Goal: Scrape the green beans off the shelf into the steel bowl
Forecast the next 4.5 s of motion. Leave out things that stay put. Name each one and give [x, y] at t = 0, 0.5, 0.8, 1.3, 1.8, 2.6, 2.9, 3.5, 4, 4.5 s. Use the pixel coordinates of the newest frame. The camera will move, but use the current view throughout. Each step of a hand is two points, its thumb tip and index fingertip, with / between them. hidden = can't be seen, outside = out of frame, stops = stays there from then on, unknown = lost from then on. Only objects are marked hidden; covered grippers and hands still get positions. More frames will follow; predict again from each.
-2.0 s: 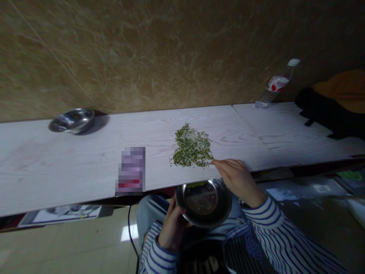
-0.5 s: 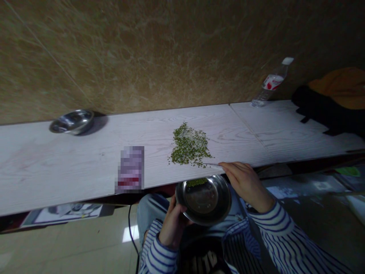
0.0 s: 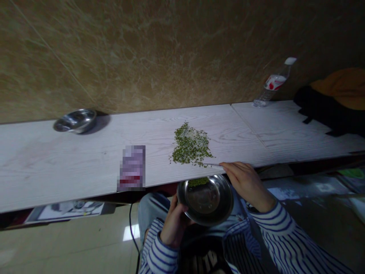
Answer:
small knife: [216, 164] [215, 166] [214, 167] [215, 165] [213, 167] [208, 168] [207, 165] [201, 166] [205, 169] [202, 164]
right hand: [226, 170]/[219, 166] [227, 172]/[219, 167] [226, 173]/[218, 168] [227, 170]/[219, 166] [223, 172]/[216, 167] [219, 172]/[211, 168] [217, 169]/[210, 165] [210, 171]/[203, 167] [215, 175]/[207, 170] [213, 168]/[205, 165]

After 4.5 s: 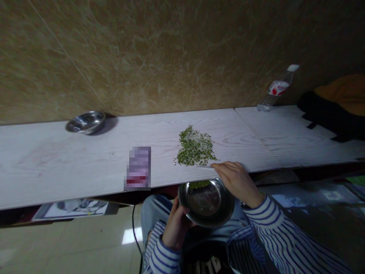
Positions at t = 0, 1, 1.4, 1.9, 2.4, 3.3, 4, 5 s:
steel bowl: [206, 202] [200, 200] [198, 199] [198, 200] [199, 199] [200, 200] [201, 202] [196, 202]
small knife: [207, 167] [190, 161] [196, 152] [195, 147] [195, 155] [200, 168] [203, 171] [199, 175]
pile of green beans: [195, 148] [193, 144] [192, 142] [190, 143] [191, 146] stops
left hand: [189, 208]/[185, 192] [183, 204]/[180, 190] [181, 204]/[179, 189] [181, 204]/[178, 189] [182, 206]/[180, 191] [184, 206]/[180, 192] [184, 207]/[181, 192] [180, 209]/[177, 194]
right hand: [218, 171]/[210, 167] [199, 163]/[193, 160] [203, 153]/[198, 150] [200, 150]/[195, 147] [202, 159]/[195, 157] [210, 172]/[202, 169] [216, 176]/[207, 172] [210, 180]/[202, 176]

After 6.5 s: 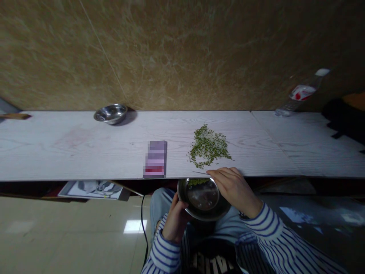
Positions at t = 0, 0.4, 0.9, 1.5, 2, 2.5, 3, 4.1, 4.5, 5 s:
steel bowl: [204, 198] [203, 199] [200, 197] [195, 194] [193, 195] [189, 191] [197, 193] [211, 195] [213, 192] [206, 192]
small knife: [204, 173] [205, 164] [200, 163] [200, 154] [190, 150] [189, 148] [204, 145] [214, 142] [219, 146] [213, 146]
pile of green beans: [209, 146] [211, 146] [212, 147] [210, 142] [213, 143] [212, 142] [210, 138] [211, 143] [213, 144] [209, 143]
left hand: [188, 203]/[186, 189] [186, 204]/[185, 192] [183, 201]/[182, 192] [178, 198]/[177, 190] [176, 197]/[175, 188] [173, 192]/[172, 184] [180, 194]/[179, 183] [193, 193]/[188, 180] [198, 194]/[193, 183] [190, 195]/[185, 182]
right hand: [215, 178]/[207, 172] [213, 169]/[208, 163] [208, 168]/[202, 164] [208, 159]/[205, 154] [196, 155]/[193, 149] [193, 152]/[192, 146] [208, 150]/[207, 143] [220, 144]/[215, 138] [227, 150]/[222, 143] [219, 149]/[214, 144]

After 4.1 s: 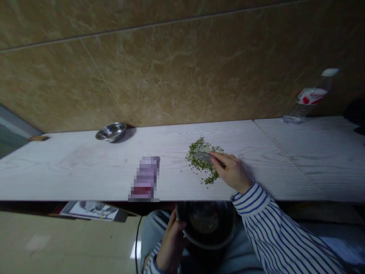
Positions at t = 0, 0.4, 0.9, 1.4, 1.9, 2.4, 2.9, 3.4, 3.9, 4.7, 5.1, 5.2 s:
steel bowl: [206, 223] [209, 220] [199, 219] [193, 219] stops
small knife: [206, 158] [213, 163] [206, 163] [201, 166] [198, 169] [196, 173] [198, 176] [201, 177] [199, 180] [204, 175] stops
left hand: [184, 221]/[181, 202] [188, 222]/[186, 206] [179, 223]/[177, 204] [174, 219]/[174, 202] stops
right hand: [213, 160]/[207, 154] [221, 167]/[216, 159] [213, 166]/[208, 160] [208, 170]/[204, 165] [208, 174]/[201, 168] [207, 178]/[199, 172] [209, 181]/[201, 176] [212, 183]/[203, 176] [210, 185]/[203, 178] [214, 181]/[207, 173] [211, 179]/[205, 172] [212, 177]/[206, 170]

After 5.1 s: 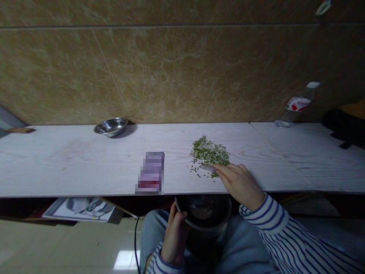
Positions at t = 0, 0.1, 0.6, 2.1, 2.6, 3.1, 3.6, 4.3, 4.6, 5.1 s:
steel bowl: [203, 211] [202, 211] [201, 210] [193, 209] [200, 211] [201, 211] [202, 210] [206, 211] [203, 212] [199, 217]
small knife: [209, 167] [210, 166] [204, 168] [188, 180] [206, 165] [210, 172] [210, 174] [209, 177] [204, 184] [196, 193]
left hand: [185, 211]/[183, 197] [184, 210]/[183, 197] [183, 210]/[182, 196] [176, 210]/[173, 197] [183, 211]/[181, 196] [184, 211]/[181, 196] [184, 210]/[181, 195] [188, 211]/[184, 195] [187, 213]/[182, 196] [183, 222]/[179, 204]
right hand: [219, 172]/[212, 166] [220, 170]/[213, 165] [213, 170]/[206, 165] [198, 177]/[192, 179] [215, 171]/[209, 166] [218, 176]/[212, 169] [219, 178]/[213, 171] [219, 183]/[211, 175] [215, 186]/[207, 180] [211, 197]/[201, 193]

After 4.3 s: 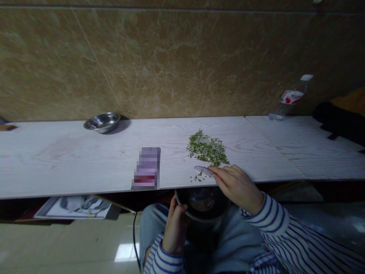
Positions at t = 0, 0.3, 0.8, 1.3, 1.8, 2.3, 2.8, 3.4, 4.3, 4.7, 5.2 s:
steel bowl: [203, 202] [200, 204] [197, 209] [207, 213] [213, 211] [214, 214] [215, 212] [219, 211] [223, 210] stops
small knife: [205, 170] [200, 177] [193, 186] [216, 174] [225, 172] [214, 165] [221, 154] [221, 161] [233, 168] [236, 169] [233, 171]
left hand: [186, 204]/[182, 188] [184, 206]/[179, 190] [180, 214]/[177, 197] [186, 220]/[184, 203] [195, 216]/[192, 201] [195, 216]/[189, 200] [196, 212]/[190, 197] [199, 211]/[193, 197] [203, 211]/[197, 196] stops
right hand: [215, 175]/[207, 168] [211, 179]/[203, 173] [207, 190]/[198, 186] [230, 179]/[220, 174] [238, 177]/[229, 172] [224, 168]/[216, 163] [229, 159]/[221, 154] [232, 166]/[223, 162] [247, 173]/[236, 167] [249, 176]/[239, 170] [247, 179]/[236, 173]

